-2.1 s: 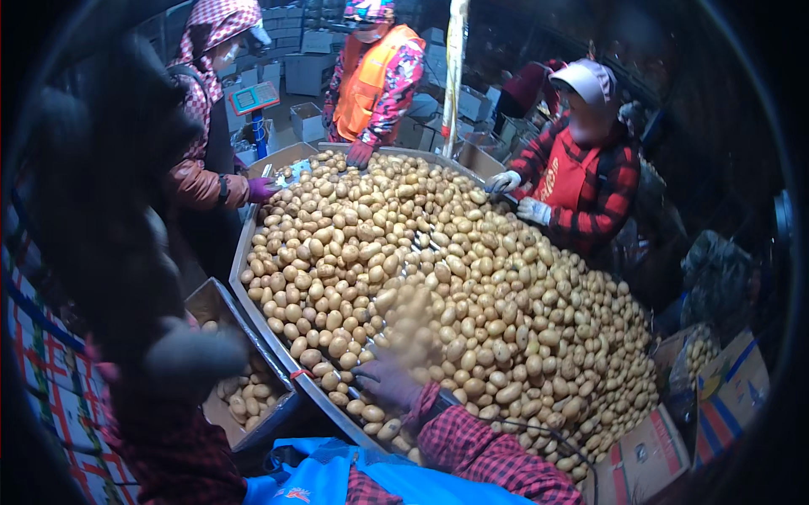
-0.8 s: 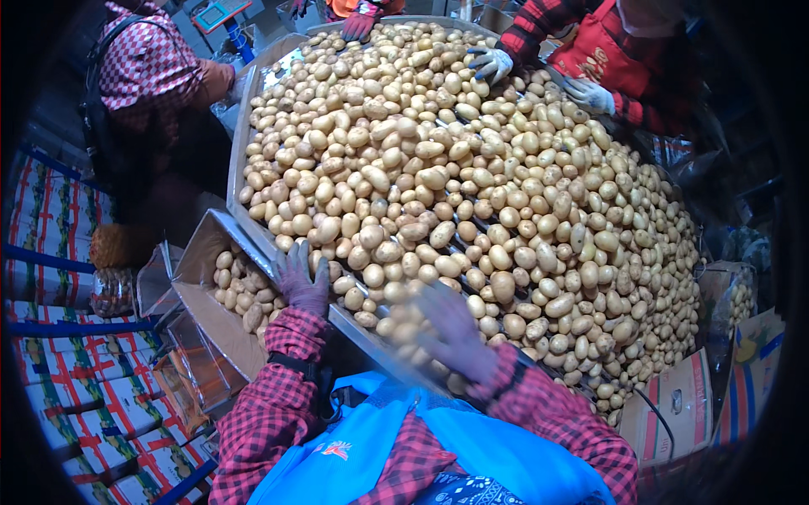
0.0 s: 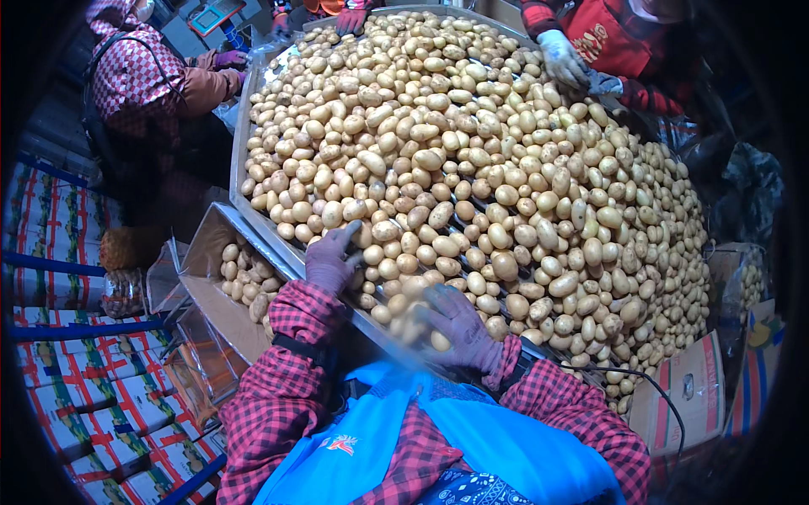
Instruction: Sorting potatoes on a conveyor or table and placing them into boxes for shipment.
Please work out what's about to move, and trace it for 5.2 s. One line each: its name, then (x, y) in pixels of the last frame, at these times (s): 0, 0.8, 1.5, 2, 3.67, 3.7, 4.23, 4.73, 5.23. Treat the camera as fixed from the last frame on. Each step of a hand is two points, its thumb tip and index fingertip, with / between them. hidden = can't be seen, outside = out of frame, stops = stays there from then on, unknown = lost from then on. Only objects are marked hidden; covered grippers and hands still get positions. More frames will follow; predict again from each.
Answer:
small oval potato: hidden hidden hidden hidden hidden hidden hidden (356, 249) (397, 293)
left hand: (361, 262)/(355, 222) (360, 213)/(365, 198) (342, 254)/(386, 247) (246, 306)/(248, 293) (338, 253)/(315, 235) (338, 252)/(315, 235) (339, 248)/(316, 231) (369, 267)/(357, 244) (391, 271)/(414, 261)
right hand: (425, 353)/(419, 312) (431, 346)/(422, 321) (454, 303)/(450, 268) (471, 310)/(473, 278) (437, 321)/(439, 290) (442, 333)/(443, 303) (458, 173)/(456, 157) (440, 223)/(436, 208) (407, 229)/(405, 204)

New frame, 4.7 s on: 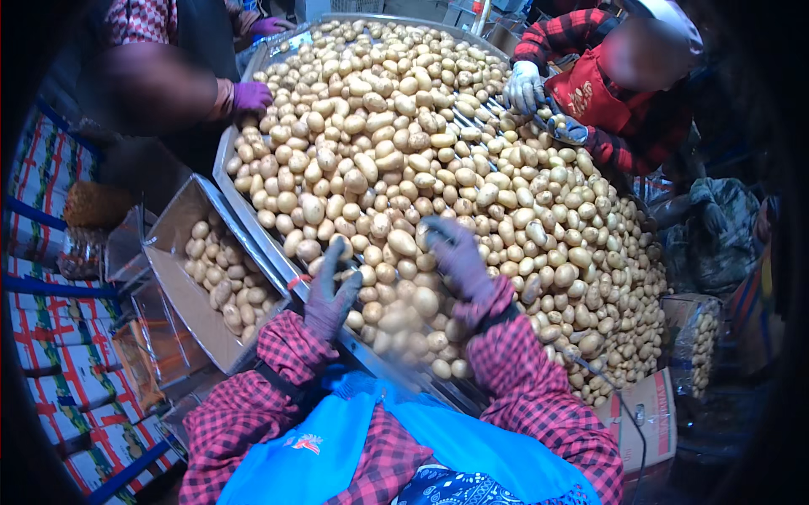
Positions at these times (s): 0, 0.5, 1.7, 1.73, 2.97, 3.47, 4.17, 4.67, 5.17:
small oval potato: (344, 247) (377, 299) (380, 304) (380, 303) (370, 277) (362, 271) (227, 329) hidden hidden
small oval potato: hidden hidden hidden hidden (375, 294) (369, 290) (243, 333) hidden hidden
left hand: (355, 269)/(345, 242) (376, 277)/(398, 270) (382, 280)/(400, 272) (381, 279)/(401, 271) (380, 280)/(395, 265) (360, 255)/(383, 258) (211, 322)/(223, 309) (204, 214)/(194, 204) (285, 222)/(261, 202)
right hand: (432, 238)/(430, 223) (397, 237)/(399, 212) (397, 248)/(397, 239) (395, 237)/(397, 232) (387, 287)/(383, 260) (418, 270)/(424, 242) (435, 261)/(437, 232) (425, 267)/(433, 237) (370, 237)/(389, 194)

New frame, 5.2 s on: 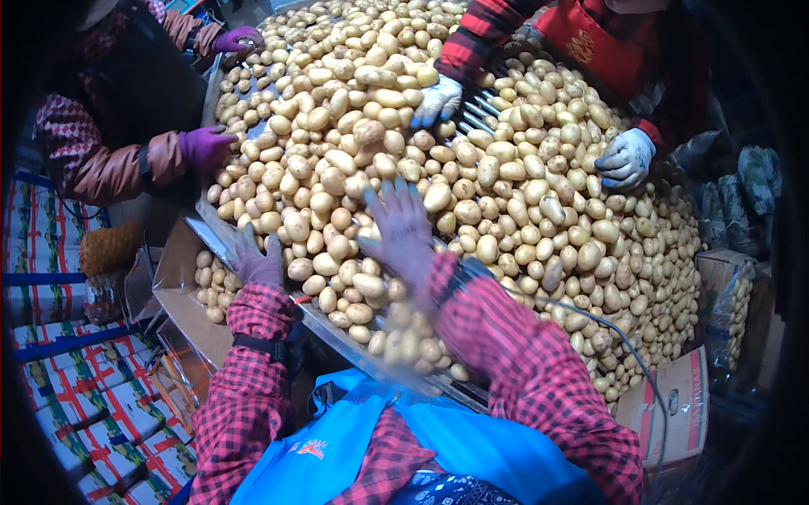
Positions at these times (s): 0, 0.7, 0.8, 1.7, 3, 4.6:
left hand: (275, 239)/(248, 224) (282, 231)/(257, 217) (281, 234)/(253, 220) (280, 229)/(254, 216) (279, 226)/(254, 213) (349, 288)/(383, 276)
right hand: (360, 242)/(369, 191) (510, 215)/(542, 193) (489, 192)/(519, 170) (433, 372)/(433, 335) (432, 215)/(455, 200) (471, 186)/(508, 164)

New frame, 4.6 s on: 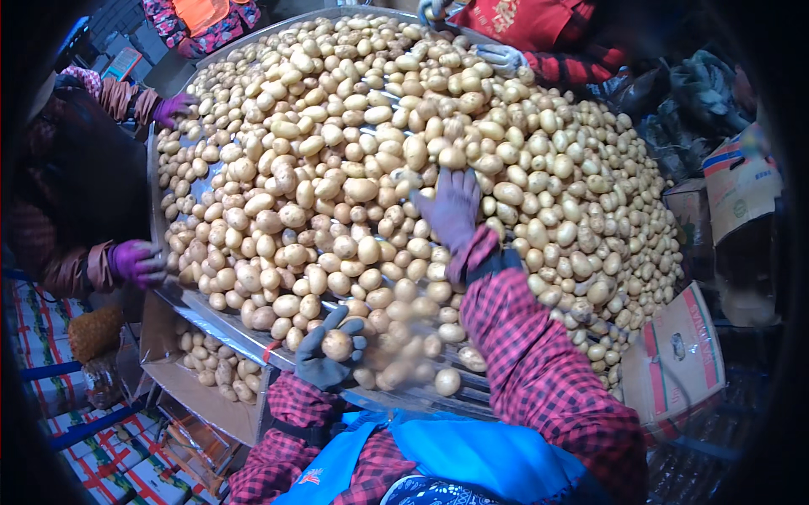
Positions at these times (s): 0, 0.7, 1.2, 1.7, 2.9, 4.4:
round blemished brown potato: (336, 345) (340, 347) (360, 368) hidden outside hidden
large pale yellow potato: hidden hidden (375, 341) (349, 346) outside (323, 382)
left hand: (311, 327)/(341, 307) (323, 326)/(345, 322) (347, 329)/(381, 324) (337, 362)/(346, 322) outside (295, 385)/(320, 365)
right hand: (406, 197)/(437, 165) (433, 236)/(446, 201) (371, 335)/(359, 295) (379, 317)/(376, 291) (390, 298)/(383, 276) (318, 381)/(299, 367)

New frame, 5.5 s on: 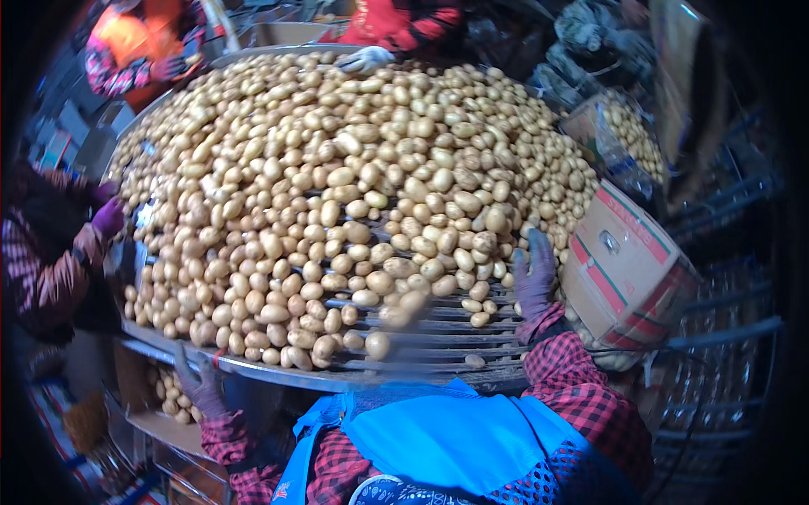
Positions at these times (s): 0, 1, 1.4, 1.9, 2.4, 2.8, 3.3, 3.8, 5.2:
left hand: (201, 358)/(183, 346) (238, 337)/(222, 321) (180, 322)/(115, 275) unknown
right hand: (513, 255)/(525, 237) (283, 186)/(299, 154) (291, 278)/(286, 233) (300, 274)/(297, 239) (300, 272)/(299, 240) (301, 263)/(296, 238) (312, 271)/(305, 248) (304, 270)/(297, 246) (237, 242)/(234, 233)

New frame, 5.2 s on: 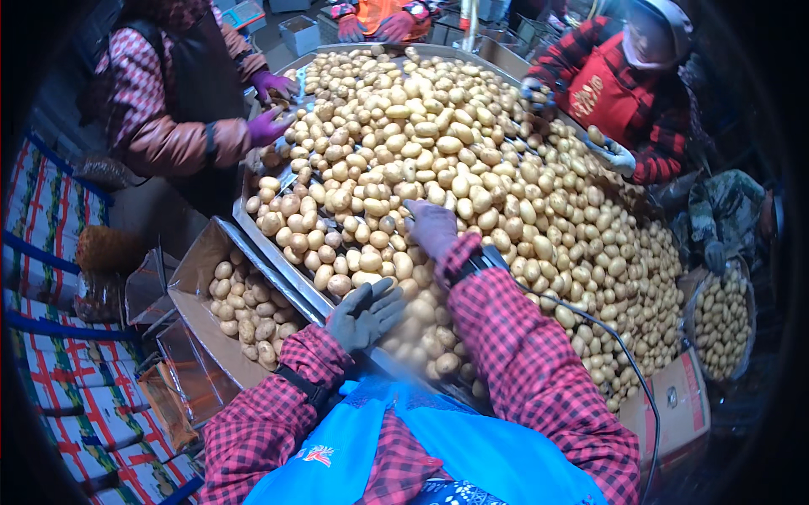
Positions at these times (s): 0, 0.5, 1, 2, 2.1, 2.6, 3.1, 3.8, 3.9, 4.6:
small yellow potato: hidden hidden hidden (370, 321) (367, 322) (370, 315) (375, 313) (137, 315) hidden hidden
small oblong potato: hidden hidden hidden (395, 253) (391, 262) (377, 298) (381, 295) (129, 312) hidden hidden
pale oval potato: hidden hidden hidden hidden hidden hidden (415, 279) (425, 292) (406, 315) hidden
left hand: (359, 284)/(387, 280) (351, 282)/(386, 278) (332, 284)/(371, 279) (371, 306)/(386, 278) (368, 306)/(384, 276) (364, 288)/(385, 278) (371, 287)/(395, 275) (163, 312)/(163, 300) (196, 314)/(199, 301) (204, 428)/(194, 419)
right hand: (405, 220)/(403, 209) (404, 213)/(394, 201) (377, 224)/(370, 207) (387, 247)/(385, 236) (394, 269)/(390, 246) (432, 209)/(440, 192) (409, 287)/(418, 257) (410, 302)/(412, 270) (397, 322)/(391, 290) (474, 336)/(484, 303)

